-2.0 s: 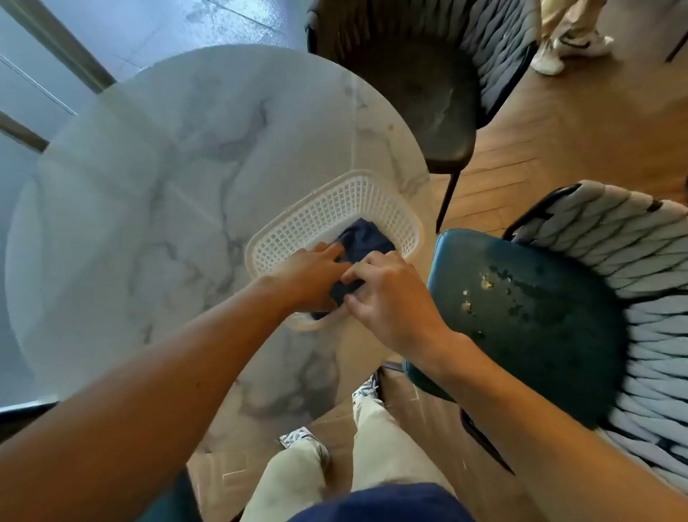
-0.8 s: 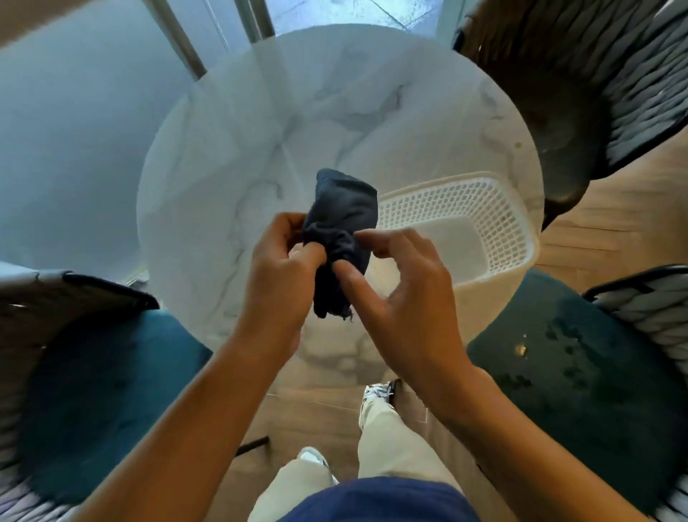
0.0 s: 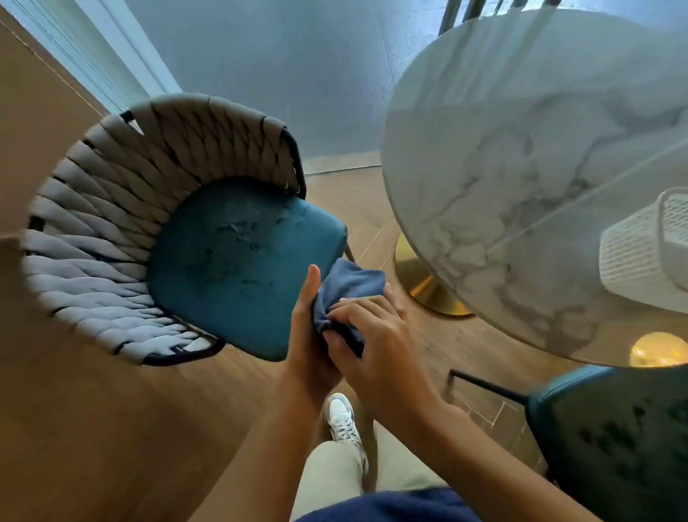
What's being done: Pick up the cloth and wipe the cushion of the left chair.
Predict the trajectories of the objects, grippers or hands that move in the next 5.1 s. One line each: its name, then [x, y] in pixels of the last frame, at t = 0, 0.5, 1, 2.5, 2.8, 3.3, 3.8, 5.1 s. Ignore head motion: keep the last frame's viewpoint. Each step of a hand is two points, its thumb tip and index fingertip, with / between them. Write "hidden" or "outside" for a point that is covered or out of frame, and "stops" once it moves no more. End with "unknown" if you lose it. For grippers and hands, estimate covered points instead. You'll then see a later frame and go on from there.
dark blue cloth: [347, 298] [296, 249] [222, 256] [160, 255] [176, 257] [184, 237] [197, 213] [275, 211]
left hand: [321, 267]/[364, 290] [289, 238]/[321, 258] [213, 248]/[221, 244] [185, 251]/[168, 257] [189, 270]/[176, 263] [201, 242]/[183, 244] [214, 214]/[199, 216] [267, 226]/[269, 220]
right hand: [327, 322]/[324, 320] [288, 274]/[279, 278] [256, 248]/[255, 242] [306, 203]/[314, 205] [306, 202]/[313, 205] [306, 203]/[313, 204] [316, 201]/[325, 199] [320, 213]/[328, 210]

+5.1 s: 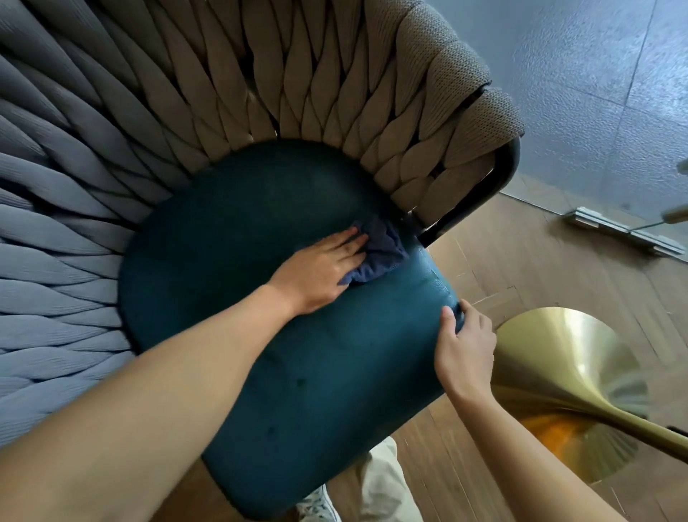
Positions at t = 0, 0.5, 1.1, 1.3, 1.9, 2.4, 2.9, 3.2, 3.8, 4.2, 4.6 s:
dark blue cloth: [372, 252] [151, 274] [196, 287] [171, 270] [257, 270] [283, 255] [277, 241] [410, 241] [241, 283] [155, 335] [176, 332]
left hand: [346, 276]/[353, 257] [164, 309]/[152, 282] [196, 325]/[185, 292] [212, 289]/[186, 280] [259, 309]/[252, 277] [279, 285]/[271, 257] [291, 268]/[271, 245] [403, 269]/[406, 242] [227, 315]/[234, 289] [190, 351]/[162, 343] [198, 367]/[176, 345]
right hand: [450, 306]/[462, 297] [444, 334]/[470, 320] [465, 324]/[475, 323] [466, 325]/[475, 324] [464, 335]/[476, 324] [466, 342]/[477, 325] [465, 340]/[475, 324] [468, 339]/[476, 326] [467, 343]/[477, 335] stops

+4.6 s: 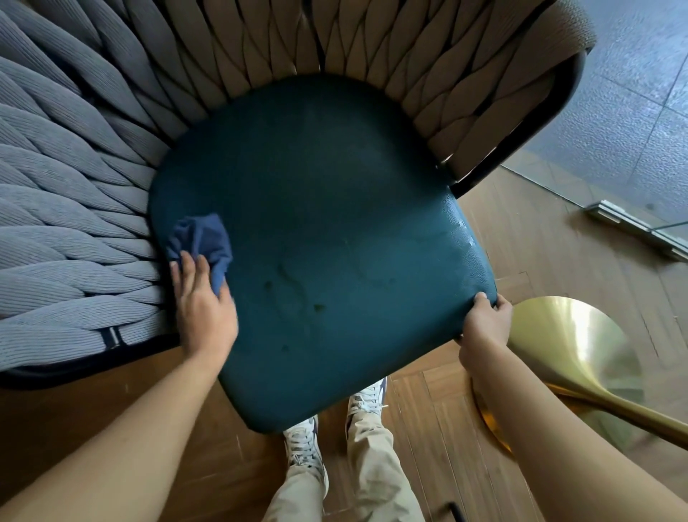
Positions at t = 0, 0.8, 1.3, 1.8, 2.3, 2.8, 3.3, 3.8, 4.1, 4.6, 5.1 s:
dark blue cloth: [201, 249] [296, 239] [327, 229] [381, 216] [433, 252] [238, 263] [270, 284] [286, 271] [360, 281] [433, 282] [400, 315]
left hand: [219, 285]/[200, 262] [294, 278]/[287, 247] [335, 262]/[319, 238] [404, 245]/[383, 220] [409, 280]/[417, 261] [237, 301]/[232, 272] [262, 324]/[264, 287] [294, 304]/[280, 275] [347, 323]/[350, 288] [412, 306]/[420, 283] [376, 334]/[391, 321]
right hand: [481, 295]/[489, 292] [483, 296]/[491, 292] [484, 295]/[493, 293] [483, 298]/[491, 294] [498, 296]/[484, 293] [475, 316]/[480, 307] [475, 316]/[478, 307] [474, 317]/[478, 309] [475, 317]/[477, 309] [474, 317]/[470, 303] [478, 325]/[458, 318]

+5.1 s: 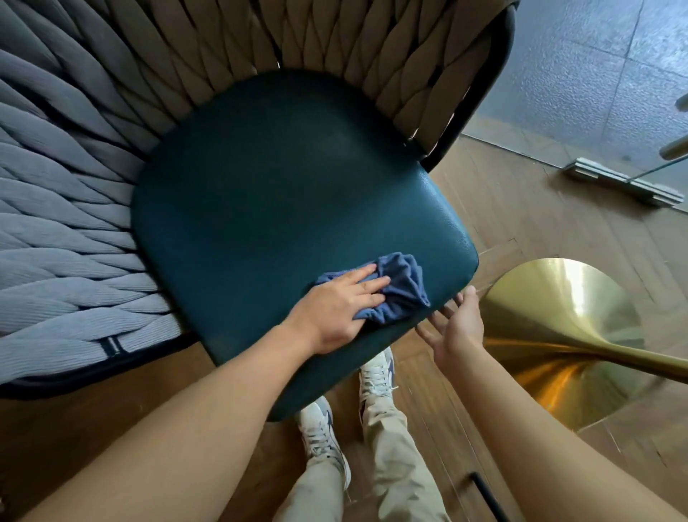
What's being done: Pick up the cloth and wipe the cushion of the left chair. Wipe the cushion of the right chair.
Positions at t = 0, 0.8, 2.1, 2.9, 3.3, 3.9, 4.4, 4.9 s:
dark blue cloth: [387, 288] [260, 326] [236, 360] [303, 513] outside hidden hidden hidden
left hand: [365, 309]/[380, 296] [249, 368]/[257, 332] [258, 407]/[240, 369] [296, 516]/[312, 514] outside unknown
right hand: [463, 288]/[445, 285] [422, 312]/[434, 303] [418, 313]/[436, 302] [414, 452]/[414, 426] outside unknown

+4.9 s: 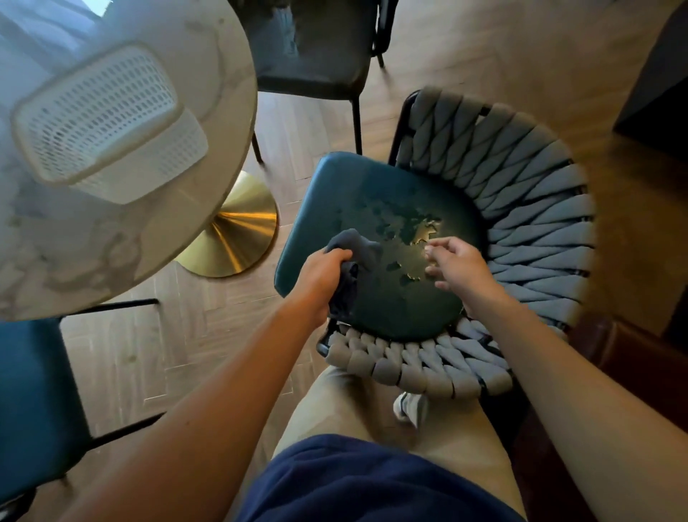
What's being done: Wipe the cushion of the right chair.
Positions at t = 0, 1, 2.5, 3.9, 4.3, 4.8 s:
dark blue cloth: [353, 267] [348, 264] [331, 194] [287, 266] [322, 246] [315, 246]
left hand: [346, 251]/[352, 252] [334, 256]/[337, 255] [346, 199]/[329, 191] [306, 273]/[288, 266] [336, 262]/[322, 245] [332, 255]/[314, 245]
right hand: [429, 243]/[424, 244] [453, 216]/[452, 214] [445, 198]/[451, 188] [457, 208]/[467, 197] [463, 214]/[473, 208] [463, 216]/[473, 209]

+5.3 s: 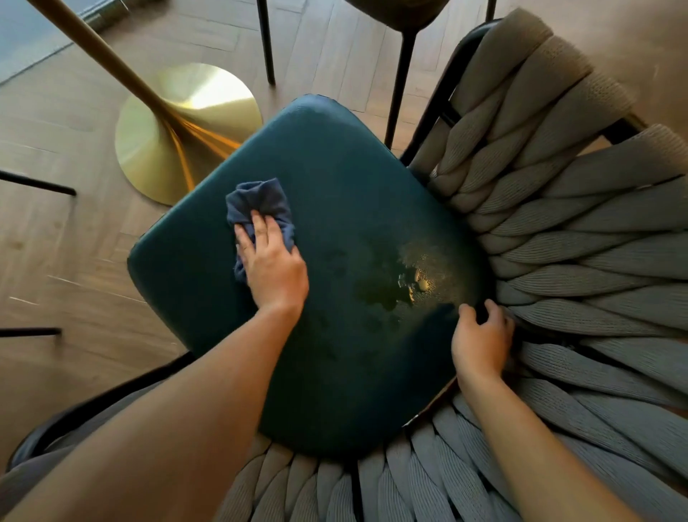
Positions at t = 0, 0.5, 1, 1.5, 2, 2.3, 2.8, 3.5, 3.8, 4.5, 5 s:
dark blue cloth: [260, 219] [316, 211] [367, 235] [157, 256] [212, 269] [266, 247] [315, 266] [360, 251] [418, 282] [232, 266] [207, 282]
left hand: [284, 243]/[262, 215] [346, 232]/[326, 205] [346, 272]/[361, 250] [175, 287]/[162, 258] [226, 299]/[215, 266] [286, 279]/[271, 246] [312, 306]/[314, 269] [382, 276]/[370, 242] [390, 314]/[416, 295] [221, 297]/[234, 271] [245, 301]/[221, 276]
right hand: [470, 304]/[492, 296] [474, 303]/[492, 296] [465, 319]/[491, 312] [461, 324]/[488, 317] [462, 323]/[489, 317] [463, 323]/[488, 317] [467, 322]/[488, 317] [468, 324]/[487, 318] [472, 323]/[486, 321] [447, 354]/[468, 356] [446, 359]/[464, 362]

